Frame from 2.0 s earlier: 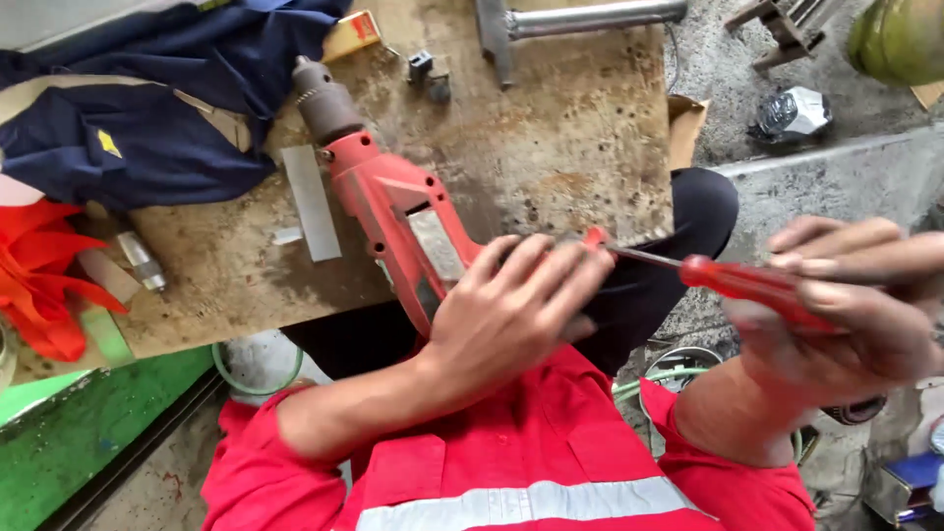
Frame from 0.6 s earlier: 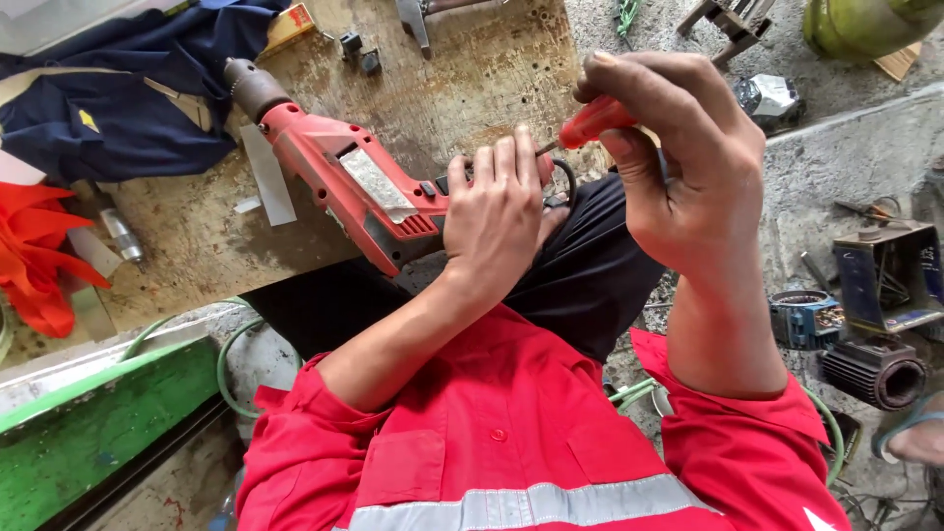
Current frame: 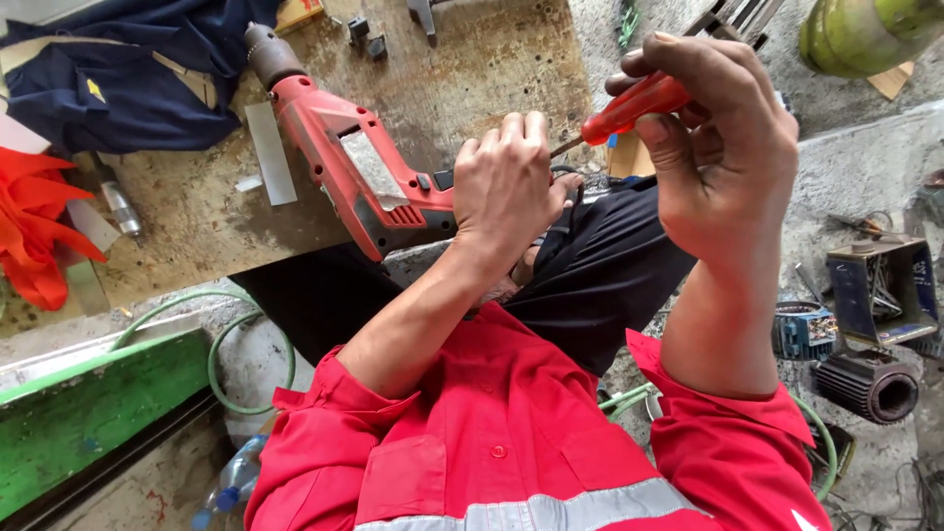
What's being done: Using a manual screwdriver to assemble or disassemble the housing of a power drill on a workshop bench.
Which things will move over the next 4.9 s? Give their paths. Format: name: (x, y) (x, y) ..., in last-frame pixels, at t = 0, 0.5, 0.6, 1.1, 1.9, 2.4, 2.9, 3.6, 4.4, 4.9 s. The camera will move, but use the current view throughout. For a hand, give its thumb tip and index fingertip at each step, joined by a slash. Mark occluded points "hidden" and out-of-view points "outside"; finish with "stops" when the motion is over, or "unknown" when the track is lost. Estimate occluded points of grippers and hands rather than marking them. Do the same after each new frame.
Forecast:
red power drill: (369, 170) (381, 162) (376, 164) (375, 164) (387, 153) (391, 157) stops
red-handled screwdriver: (619, 115) (621, 119) (623, 119) (635, 117) (636, 62) (615, 71) (611, 64) (628, 60) (581, 70) (582, 70)
left hand: (579, 181)/(531, 143) (580, 189)/(546, 117) (573, 191)/(541, 104) (578, 187)/(564, 83) (569, 168)/(542, 130) (564, 139)/(539, 125) (565, 138)/(535, 118) (558, 161)/(538, 122) (552, 146)/(529, 111) (561, 141)/(531, 114)
right hand: (649, 112)/(655, 48) (630, 118)/(634, 76) (638, 116)/(645, 70) (645, 124)/(676, 73) (651, 69)/(661, 8) (632, 64)/(645, 22) (605, 29)/outside (600, 48)/(638, 2) (643, 87)/(642, 110) (666, 78)/(666, 87)

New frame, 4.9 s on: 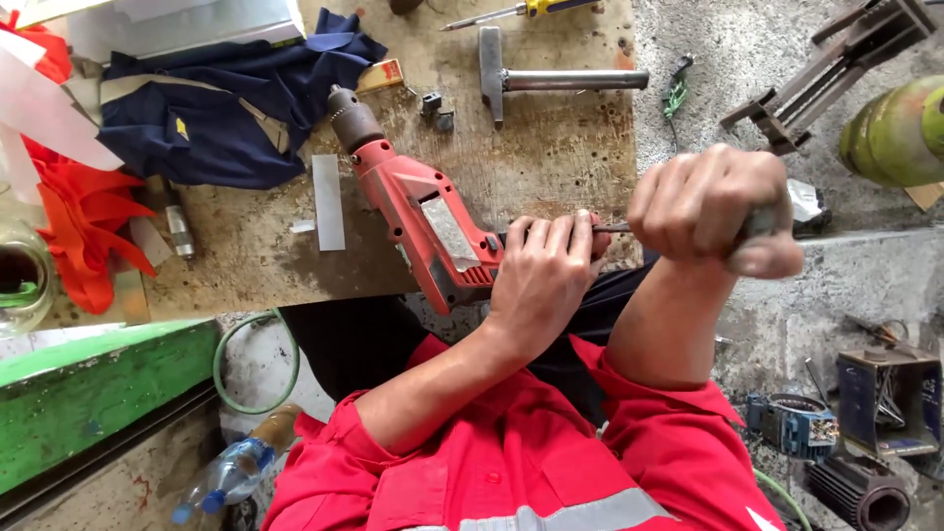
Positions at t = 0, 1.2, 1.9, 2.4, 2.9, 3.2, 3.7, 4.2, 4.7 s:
red-handled screwdriver: (649, 226) (654, 236) (637, 236) (629, 231) (631, 225) (644, 224) (651, 222) (659, 212) (516, 111)
left hand: (607, 245)/(582, 213) (604, 242)/(583, 210) (603, 240)/(585, 211) (599, 237)/(581, 209) (599, 238)/(581, 209) (597, 236)/(580, 207) (589, 234)/(579, 207) (599, 271)/(579, 228) (399, 191)/(309, 118)
right hand: (731, 265)/(726, 258) (753, 209)/(740, 185) (726, 260)/(687, 247) (713, 226)/(685, 237) (693, 233)/(681, 243) (778, 194)/(739, 203) (785, 200)/(733, 179) (769, 153)/(757, 122) (435, 106)/(417, 86)

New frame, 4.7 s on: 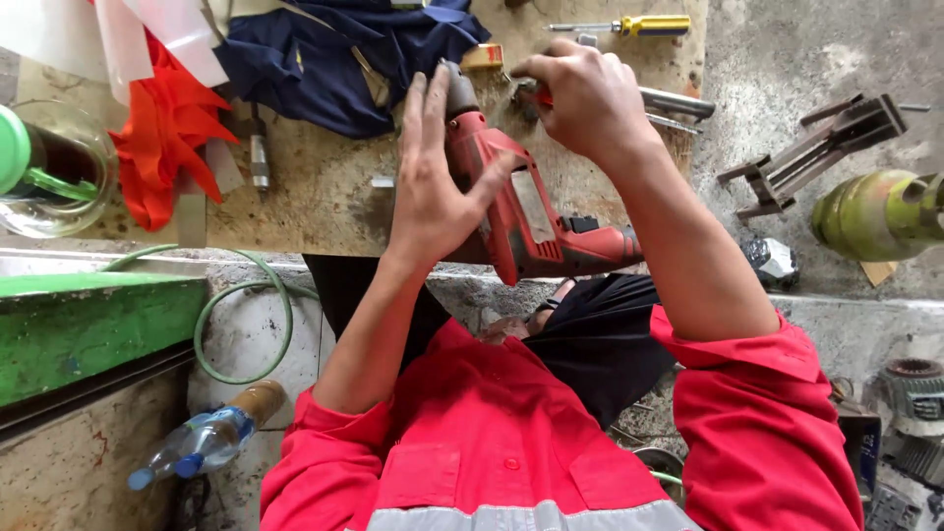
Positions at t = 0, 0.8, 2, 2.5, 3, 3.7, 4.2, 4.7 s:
red power drill: (524, 204) (523, 203) (524, 204) (530, 197) (572, 201) (585, 203) (559, 202) (558, 201)
red-handled screwdriver: (605, 108) (591, 101) (485, 108) (682, 199) (716, 246) (631, 158) (574, 158) (581, 158)
left hand: (508, 152)/(440, 67) (430, 102)/(416, 82) (444, 190)/(431, 77) (448, 191)/(462, 125) (489, 222)/(486, 156) (516, 235)/(502, 175) (512, 227)/(504, 174) (510, 224)/(503, 176)
right hand: (531, 89)/(517, 68) (537, 94)/(544, 84) (455, 132)/(490, 128) (625, 186)/(638, 196) (694, 186)/(692, 167) (757, 189)/(691, 137) (668, 161)/(614, 143) (679, 160)/(616, 145)

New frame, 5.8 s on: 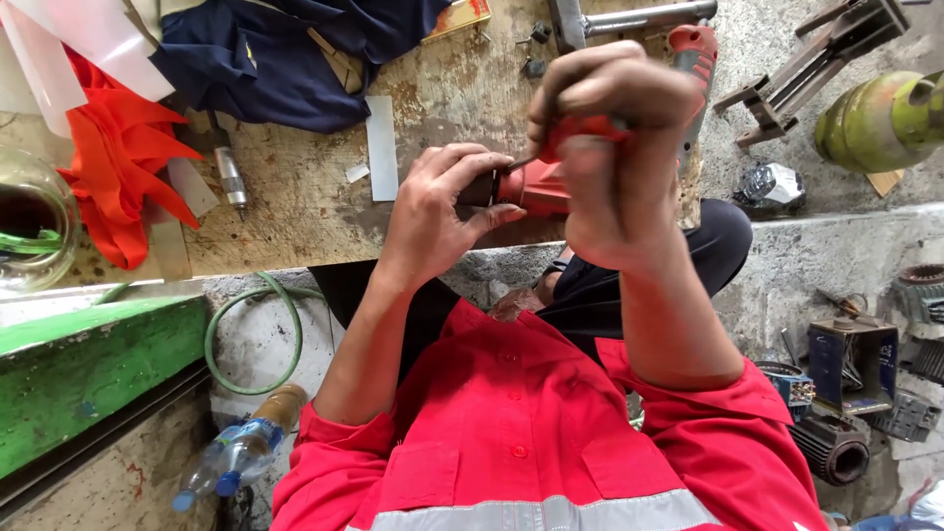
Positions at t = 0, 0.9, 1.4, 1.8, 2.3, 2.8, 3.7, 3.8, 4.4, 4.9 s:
red power drill: (561, 183) (594, 190) (588, 191) (593, 188) (595, 187) (600, 169) (595, 163) (601, 173) stops
red-handled screwdriver: (572, 139) (567, 138) (576, 152) (570, 158) (551, 159) (561, 125) (562, 138) (557, 131) (565, 127) (568, 140)
right hand: (601, 144)/(595, 99) (556, 150)/(553, 78) (580, 125)/(539, 87) (554, 151)/(543, 100) (544, 149)/(533, 106) (548, 130)/(566, 60) (525, 131)/(549, 70) (546, 124)/(555, 49) (558, 126)/(575, 51) (558, 130)/(561, 63)

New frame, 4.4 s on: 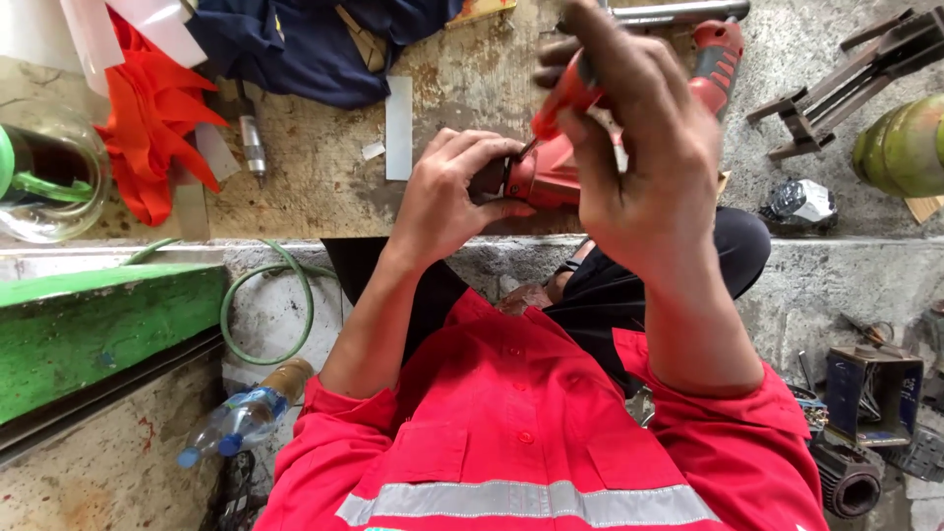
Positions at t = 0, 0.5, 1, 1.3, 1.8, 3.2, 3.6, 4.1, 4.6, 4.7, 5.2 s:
red power drill: (611, 162) (611, 163) (610, 160) (605, 164) (596, 179) (595, 184) (615, 167) (619, 167) (616, 170) (615, 171) (614, 179)
red-handled screwdriver: (565, 99) (567, 113) (562, 106) (554, 111) (583, 155) (557, 168) (559, 155) (565, 147) (565, 157) (560, 157) (575, 165)
right hand: (560, 99)/(576, 19) (559, 103)/(563, 32) (541, 102)/(551, 53) (557, 127)/(539, 65) (567, 173)/(611, 102) (574, 183)/(575, 107) (538, 176)/(565, 82) (538, 150)/(553, 87) (540, 151)/(554, 101) (553, 153)/(555, 95) (568, 162)/(556, 115)

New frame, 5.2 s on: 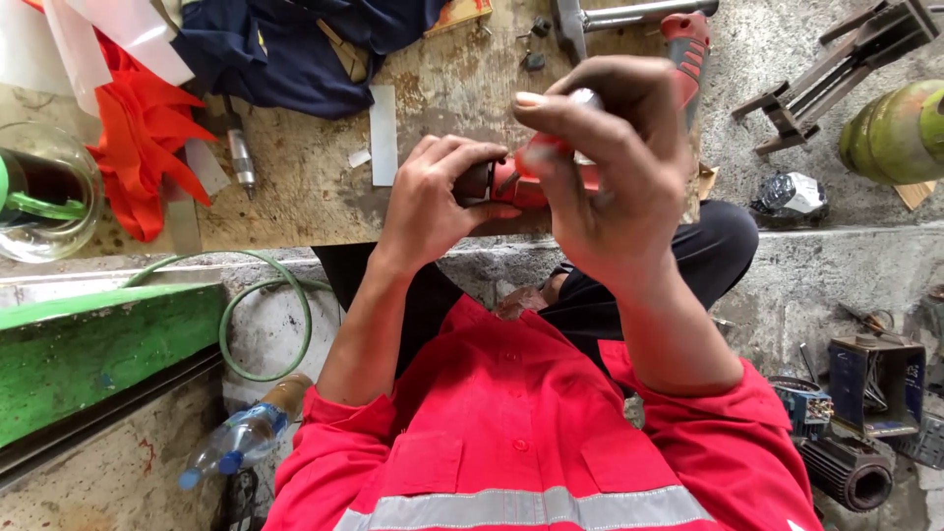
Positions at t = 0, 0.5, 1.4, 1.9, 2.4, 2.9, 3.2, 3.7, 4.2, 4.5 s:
red power drill: (594, 174) (592, 167) (614, 165) (629, 161) (639, 151) (636, 147) (631, 157) (629, 161) stops
red-handled screwdriver: (543, 152) (546, 152) (505, 163) (528, 159) (548, 166) (539, 152) (537, 136) (534, 145) (539, 145) (500, 197)
left hand: (521, 213)/(502, 153) (516, 217)/(504, 151) (516, 214)/(490, 159) (505, 209)/(492, 166) (510, 212)/(499, 157) (510, 211)/(494, 157) (514, 213)/(489, 166) (511, 208)/(498, 169) (511, 202)/(495, 175) (475, 189)/(486, 165)
right hand: (535, 149)/(522, 105) (542, 163)/(557, 98) (506, 144)/(493, 152) (513, 145)/(484, 112) (522, 129)/(488, 122) (512, 143)/(505, 125) (521, 138)/(497, 146) (504, 126)/(486, 130) (505, 149)/(488, 138) (453, 223)/(465, 216)

